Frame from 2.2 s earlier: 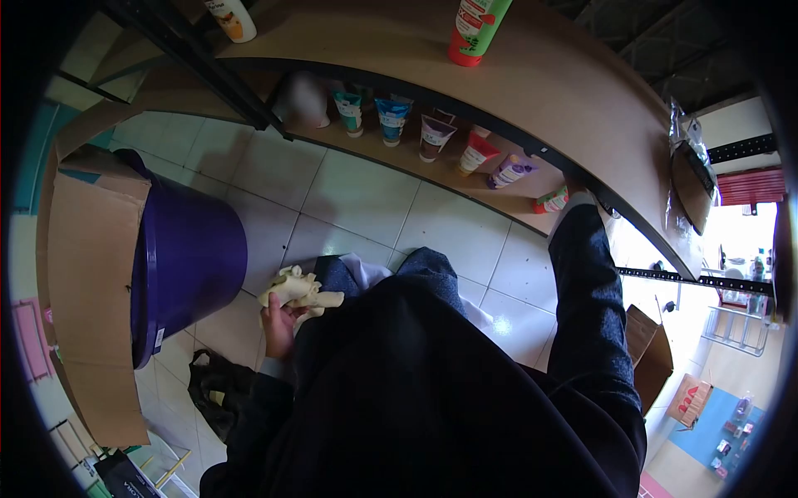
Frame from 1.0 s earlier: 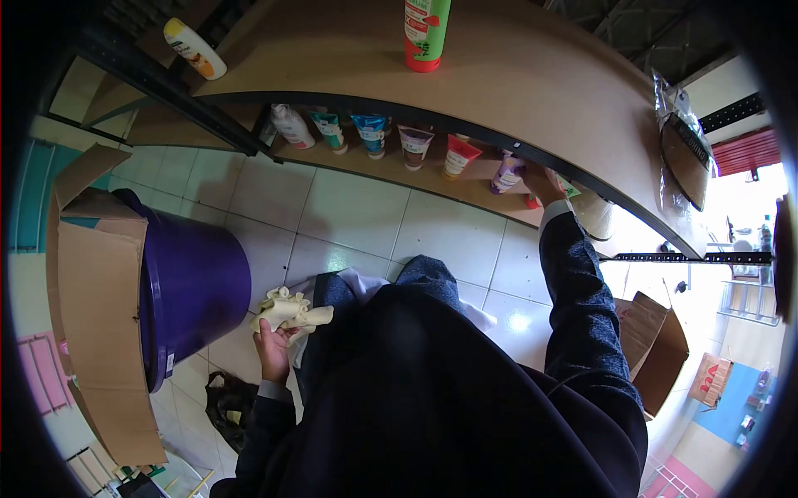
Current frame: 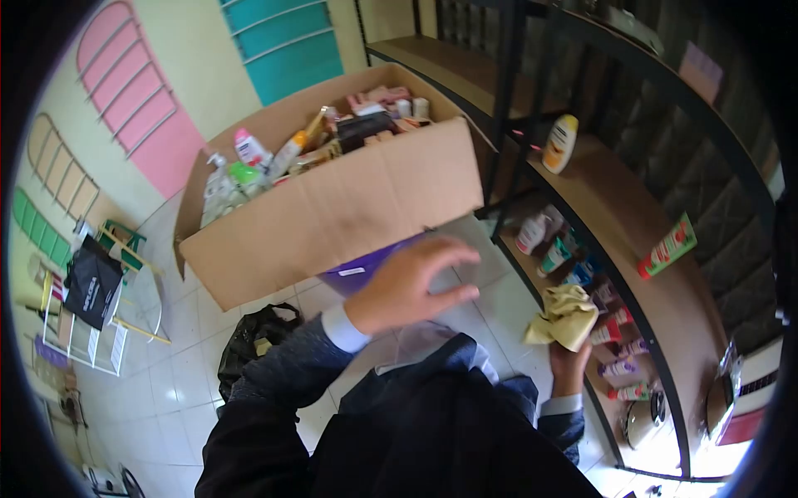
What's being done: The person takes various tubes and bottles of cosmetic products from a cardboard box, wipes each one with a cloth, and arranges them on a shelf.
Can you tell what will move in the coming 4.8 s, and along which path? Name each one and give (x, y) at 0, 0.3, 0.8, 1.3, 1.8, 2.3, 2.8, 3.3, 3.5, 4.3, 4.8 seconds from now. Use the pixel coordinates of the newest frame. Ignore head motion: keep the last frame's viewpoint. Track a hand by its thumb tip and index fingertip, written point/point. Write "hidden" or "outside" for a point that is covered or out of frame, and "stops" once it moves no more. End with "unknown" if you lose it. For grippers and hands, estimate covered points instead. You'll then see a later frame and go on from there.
pale yellow cloth: (564, 316) (491, 285) (401, 252) (457, 290) (510, 327) (550, 355) (558, 356) (559, 348) (540, 330) (416, 119) (415, 123)
green tube with red cap: (668, 247) (668, 247) (668, 247) (668, 248) (625, 420) (648, 407) hidden hidden hidden hidden hidden
left hand: (473, 311)/(481, 261) (496, 316)/(494, 249) (419, 261)/(408, 213) (465, 306)/(456, 251) (512, 337)/(515, 285) (545, 368)/(563, 323) (551, 368)/(572, 327) (549, 361)/(571, 320) (535, 342)/(544, 301) (293, 215)/(284, 203) (288, 203)/(285, 193)
right hand: (584, 316)/(576, 296) (530, 291)/(522, 251) (687, 240)/(717, 222) (673, 230)/(683, 239) (643, 419)/(649, 414) (659, 412)/(658, 413) (653, 392)/(655, 394) (654, 401)/(656, 402) (627, 391)/(626, 389) (416, 112)/(422, 104) (407, 110)/(420, 116)

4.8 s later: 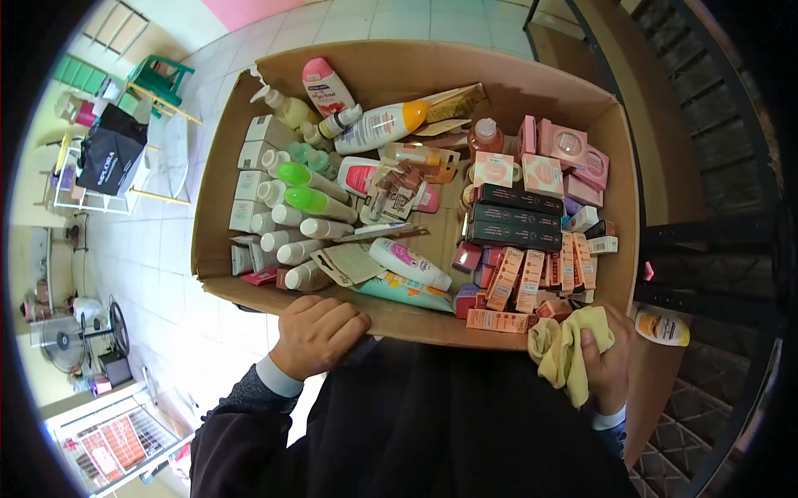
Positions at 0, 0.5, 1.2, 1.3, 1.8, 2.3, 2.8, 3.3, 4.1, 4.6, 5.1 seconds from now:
pale yellow cloth: (567, 350) (565, 354) (567, 359) (568, 356) (639, 415) outside outside (477, 482) (481, 471) (459, 459) (477, 448)
light blue tube with orange cap: (401, 291) (401, 291) (427, 302) (418, 287) (400, 272) outside (448, 459) (464, 449) (472, 436) (471, 464) (493, 494)
left hand: (360, 332)/(360, 323) (362, 344)/(361, 338) (396, 311)/(410, 288) (391, 298)/(410, 273) (368, 290)/(373, 259) outside (435, 477)/(463, 458) (461, 456)/(478, 446) (464, 450)/(478, 437) (462, 465)/(476, 453) (483, 453)/(479, 445)
right hand: (578, 332)/(585, 319) (579, 332)/(577, 319) (588, 337)/(580, 322) (587, 337)/(582, 323) (656, 431)/(670, 381) outside outside (466, 481)/(479, 483) (492, 474)/(500, 465) (472, 483)/(496, 464) (495, 497)/(503, 496)

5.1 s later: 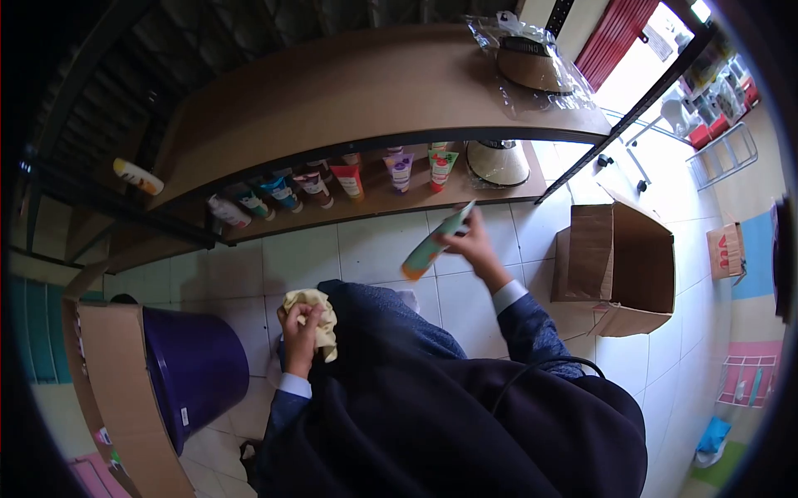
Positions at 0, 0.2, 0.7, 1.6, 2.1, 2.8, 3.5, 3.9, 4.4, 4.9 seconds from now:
pale yellow cloth: (312, 320) (308, 333) (301, 342) (298, 342) (278, 345) (89, 416) (104, 373) (101, 403) (110, 400) (109, 413)
light blue tube with orange cap: (438, 242) (484, 186) (474, 160) (477, 162) (477, 164) (477, 164) (477, 164) (477, 164) hidden hidden
large cardboard box of cosmetics: (110, 392) (110, 392) (110, 392) (110, 392) (110, 392) (110, 392) (127, 398) (125, 403) (134, 412) (133, 403)
left hand: (318, 309)/(312, 316) (304, 321)/(304, 330) (293, 332)/(296, 342) (290, 335)/(289, 343) (288, 348)/(276, 349) (155, 478)/(124, 475) (149, 473)/(125, 471) (154, 481)/(133, 478) (154, 472)/(149, 481) (159, 481)/(153, 481)
right hand: (436, 237)/(455, 213) (472, 184)/(500, 174) (463, 162)/(485, 154) (465, 162)/(493, 151) (397, 235)/(410, 224) (103, 418)/(81, 409) (104, 410)/(87, 393) (104, 400)/(90, 391) (112, 395)/(99, 393) (102, 401)/(100, 401)

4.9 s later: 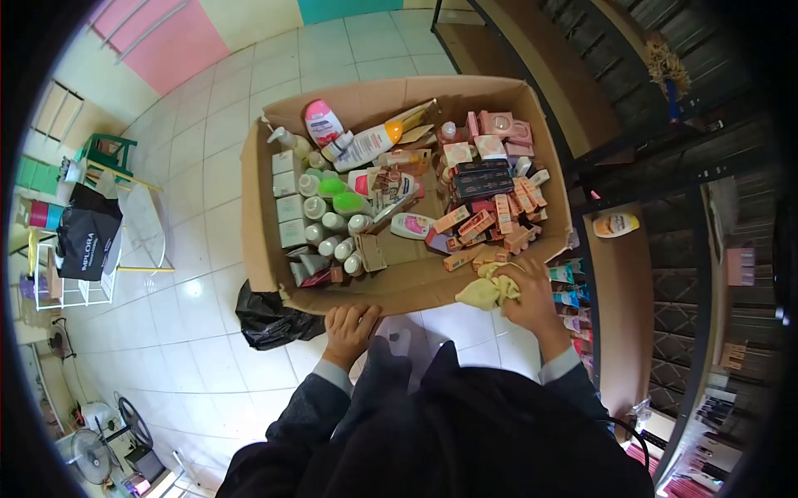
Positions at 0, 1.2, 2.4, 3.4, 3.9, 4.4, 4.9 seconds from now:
pale yellow cloth: (490, 288) (573, 238) (667, 380) (604, 283) (600, 303) (603, 325) (613, 298)
white lotion bottle with green cap: (337, 189) (335, 186) (761, 345) (619, 257) stops
left hand: (379, 314)/(378, 309) (334, 198)/(335, 178) unknown
right hand: (514, 298)/(503, 277) (598, 255)/(578, 226) (657, 391)/(669, 363) (608, 261)/(611, 261) (608, 276)/(610, 276) (630, 302)/(610, 299) (650, 288)/(628, 279)

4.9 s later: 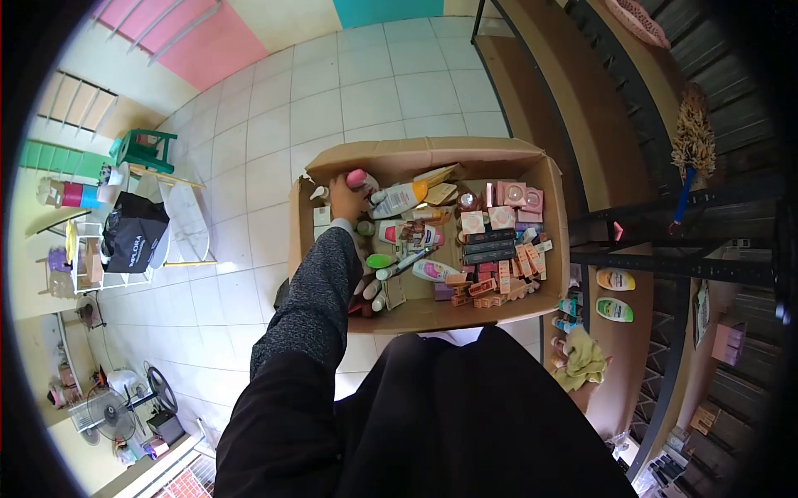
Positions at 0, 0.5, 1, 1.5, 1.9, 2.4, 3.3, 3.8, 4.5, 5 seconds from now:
pale yellow cloth: (581, 360) (555, 271) (525, 299) (543, 340) (569, 352) (542, 413) (600, 363) (592, 353) (598, 359) (598, 357)
white lotion bottle with pink cap: (362, 183) (415, 207) (478, 251) (501, 264) (534, 286) (538, 330) (617, 349) (610, 337) stops
left hand: (365, 190)/(350, 174) (411, 197)/(407, 188) (470, 243)/(482, 228) (484, 247)/(510, 240) (505, 271)/(550, 260) (559, 319)/(552, 294) (558, 413)/(556, 401) (555, 408)/(552, 397) (537, 400)/(536, 388) (537, 403)/(536, 390)
right hand: (615, 360)/(600, 346) (601, 261)/(588, 237) (496, 325)/(518, 294) (526, 362)/(562, 323) (535, 382)/(584, 342) (548, 392)/(563, 366) (610, 347)/(612, 345) (600, 337)/(606, 334) (608, 342)/(614, 336) (610, 343)/(613, 341)

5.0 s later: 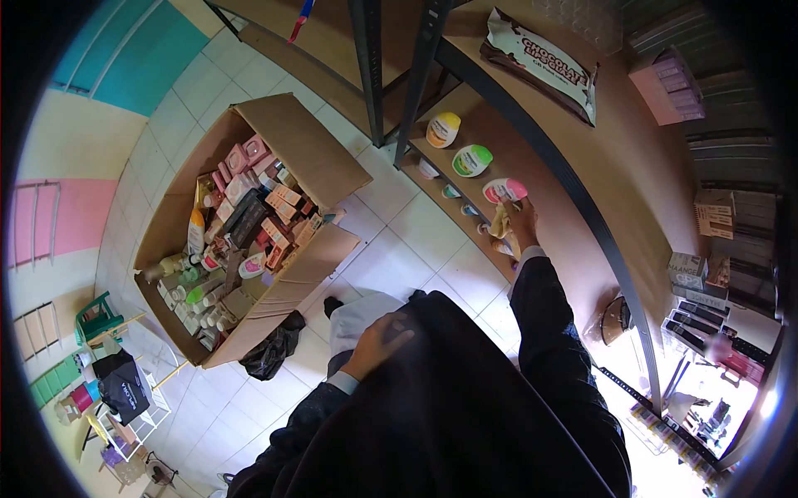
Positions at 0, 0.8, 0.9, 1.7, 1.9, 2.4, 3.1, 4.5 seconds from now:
pale yellow cloth: (501, 224) (423, 268) (336, 280) (223, 273) (217, 277) (151, 292) (156, 320) (317, 318)
white lotion bottle with green cap: (203, 290) (203, 290) (203, 290) (204, 287) (204, 286) (164, 291) (169, 306) (347, 325)
left hand: (410, 334)/(404, 318) (365, 311)/(348, 283) (330, 296)/(312, 268) (194, 301)/(176, 284) (202, 299)/(194, 286) (152, 299)/(155, 278) (136, 296)/(149, 274) (315, 275)/(349, 297)
right hand: (502, 199)/(511, 193) (446, 232)/(417, 239) (366, 249)/(331, 257) (222, 233)/(212, 239) (213, 244)/(211, 242) (149, 303)/(145, 269) (148, 330)/(151, 290) (376, 313)/(392, 277)

